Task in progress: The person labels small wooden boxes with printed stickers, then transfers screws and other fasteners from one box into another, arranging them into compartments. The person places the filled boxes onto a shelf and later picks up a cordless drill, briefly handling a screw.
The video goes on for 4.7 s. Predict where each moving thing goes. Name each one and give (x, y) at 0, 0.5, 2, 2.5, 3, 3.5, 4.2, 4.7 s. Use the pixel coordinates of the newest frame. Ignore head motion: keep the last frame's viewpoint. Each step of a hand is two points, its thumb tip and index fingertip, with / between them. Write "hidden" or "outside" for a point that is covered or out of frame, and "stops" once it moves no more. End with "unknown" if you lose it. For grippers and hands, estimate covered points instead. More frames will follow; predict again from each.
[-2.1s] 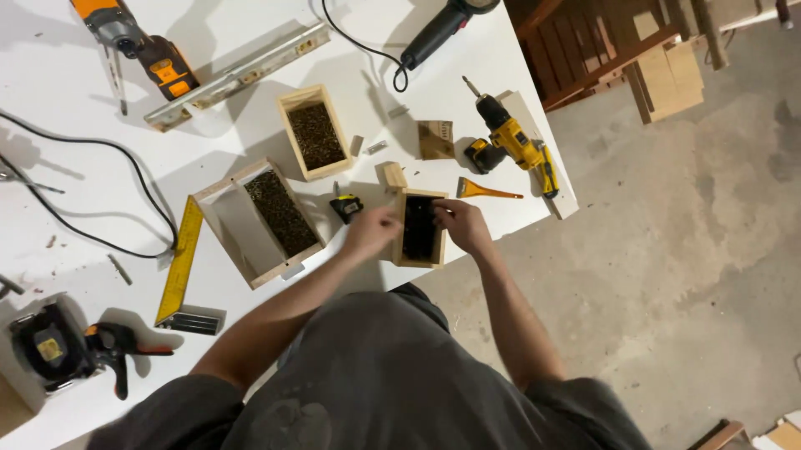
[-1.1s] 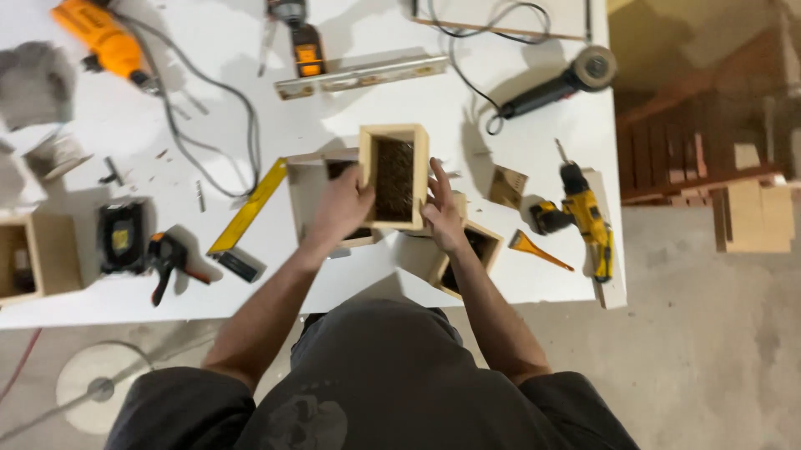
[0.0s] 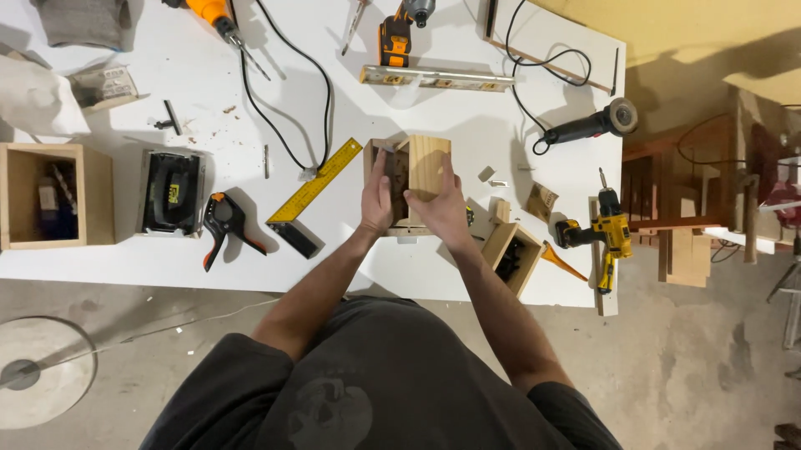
small light wooden box: (427, 179) (416, 173) (422, 177) (431, 183) (440, 182) (444, 180) (444, 177) (451, 166)
left hand: (383, 177)/(383, 151) (375, 178)/(376, 149) (371, 176)/(374, 148) (394, 174)/(399, 157) (457, 204)/(452, 207) (425, 219)/(419, 220) (416, 213)/(407, 210) (442, 191)/(435, 201)
right hand: (405, 196)/(446, 155) (394, 196)/(436, 150) (403, 195)/(448, 155) (443, 199)/(470, 162) (437, 209)/(475, 163) (442, 203)/(482, 164) (448, 199)/(485, 160) (447, 184)/(489, 149)

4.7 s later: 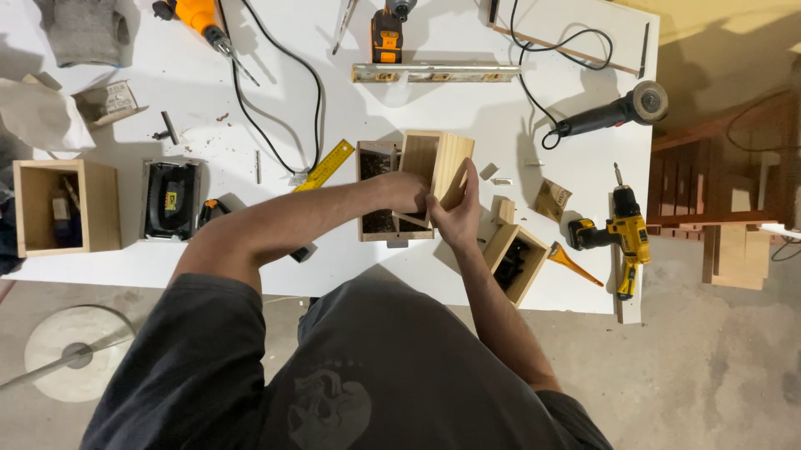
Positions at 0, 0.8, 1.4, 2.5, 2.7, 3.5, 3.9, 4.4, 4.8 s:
small light wooden box: (433, 177) (473, 188) (440, 186) (456, 173) (457, 186) (437, 193) (504, 164) (486, 144) (474, 127)
left hand: (428, 201)/(421, 212) (408, 180)/(409, 175) (446, 214)/(435, 225) (383, 176)/(383, 174) (418, 189)/(422, 187) (427, 228)/(432, 225) (377, 205)/(367, 205) (392, 202)/(388, 183) (373, 213)/(348, 206)
right hand: (429, 196)/(474, 158) (474, 212)/(517, 176) (434, 216)/(479, 170) (448, 198)/(494, 156) (450, 216)/(496, 169) (425, 224)/(476, 175) (515, 182)/(547, 166) (508, 147)/(520, 145) (496, 137)/(503, 130)

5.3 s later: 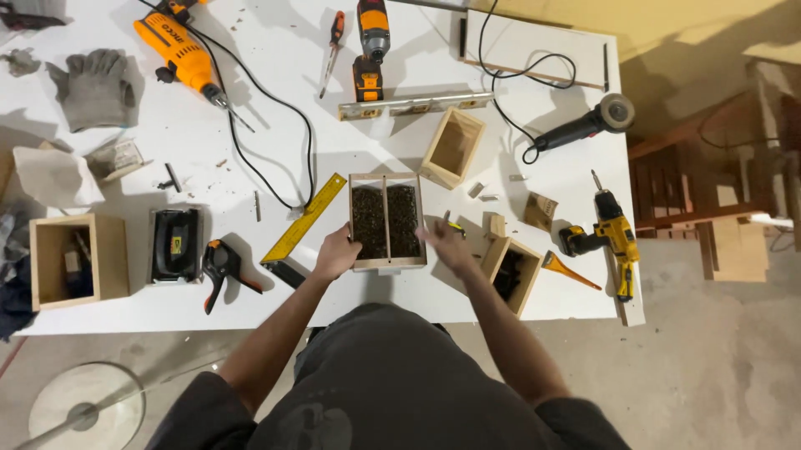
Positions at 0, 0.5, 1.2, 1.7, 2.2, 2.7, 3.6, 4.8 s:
two-compartment wooden drawer with white front: (386, 221) (363, 217) (320, 210) (208, 146) outside outside outside hidden
left hand: (357, 247)/(349, 227) (323, 234)/(311, 219) (284, 299)/(269, 270) (165, 222)/(168, 213) outside unknown
right hand: (406, 231)/(425, 223) (403, 264)/(402, 248) (375, 233)/(359, 225) (273, 183)/(273, 171) (347, 243)/(347, 254) (322, 217)/(324, 229) unknown

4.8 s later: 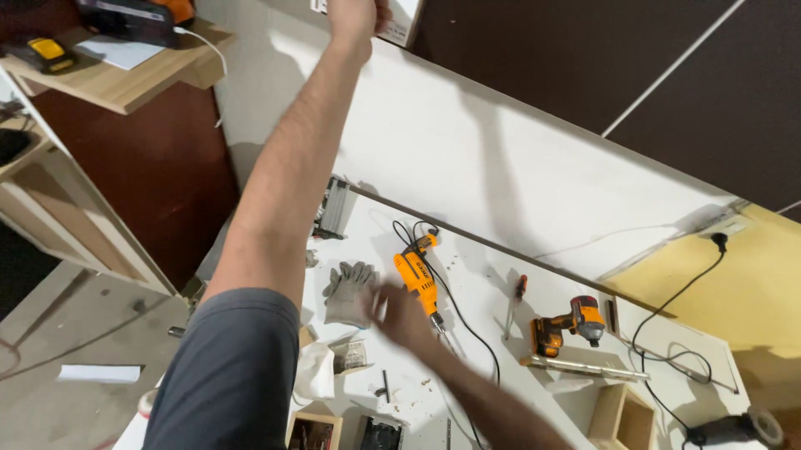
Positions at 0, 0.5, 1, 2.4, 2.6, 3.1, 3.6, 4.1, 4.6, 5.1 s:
small light wooden box: (623, 420) (623, 420) (623, 420) (623, 420) (623, 420) (625, 423) (596, 445) outside hidden hidden
right hand: (363, 304)/(374, 305) (381, 439)/(381, 441) (388, 441)/(385, 440) outside outside outside outside outside outside unknown

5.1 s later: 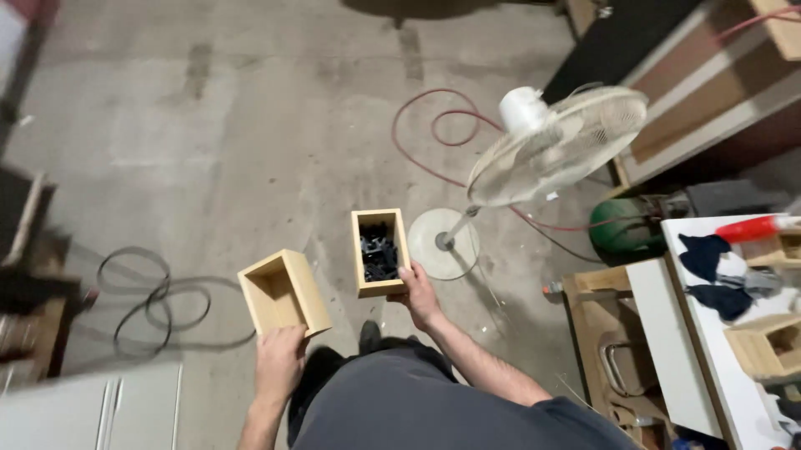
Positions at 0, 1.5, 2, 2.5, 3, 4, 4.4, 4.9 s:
small light wooden box: (283, 295) outside outside outside outside outside outside outside
small wooden box of black parts: (379, 251) outside outside outside outside outside outside outside
left hand: (308, 345)/(305, 341) outside outside outside outside outside outside outside
right hand: (403, 273)/(401, 263) outside outside outside outside outside outside outside

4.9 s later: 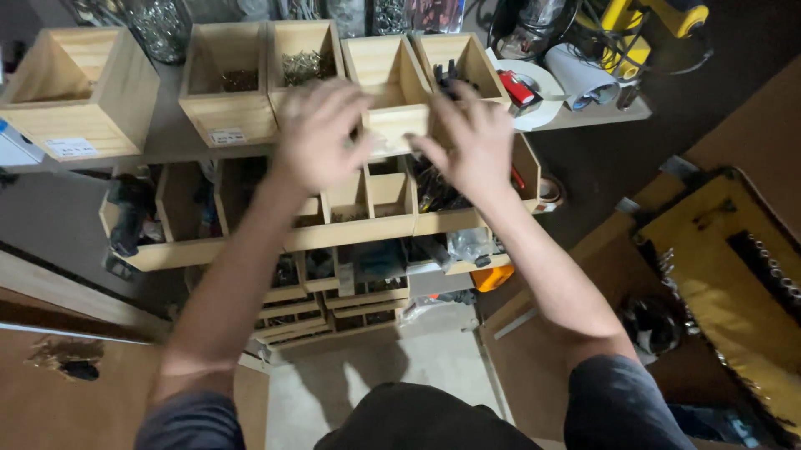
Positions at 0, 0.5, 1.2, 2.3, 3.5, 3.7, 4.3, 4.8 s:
small light wooden box: (388, 90) (385, 76) (380, 74) hidden hidden hidden hidden hidden
small wooden box of black parts: (461, 77) (454, 72) (444, 73) hidden hidden hidden hidden hidden
labeled wooden box of screws: (228, 82) (228, 82) (227, 90) outside outside outside outside outside
labeled wooden box of screws: (305, 72) (305, 72) (305, 81) outside hidden hidden outside outside
left hand: (373, 133)/(367, 93) (368, 119)/(373, 73) (252, 140)/(241, 107) outside outside outside outside outside
right hand: (413, 136)/(440, 93) (439, 107)/(446, 79) (323, 122)/(311, 96) outside outside outside outside outside

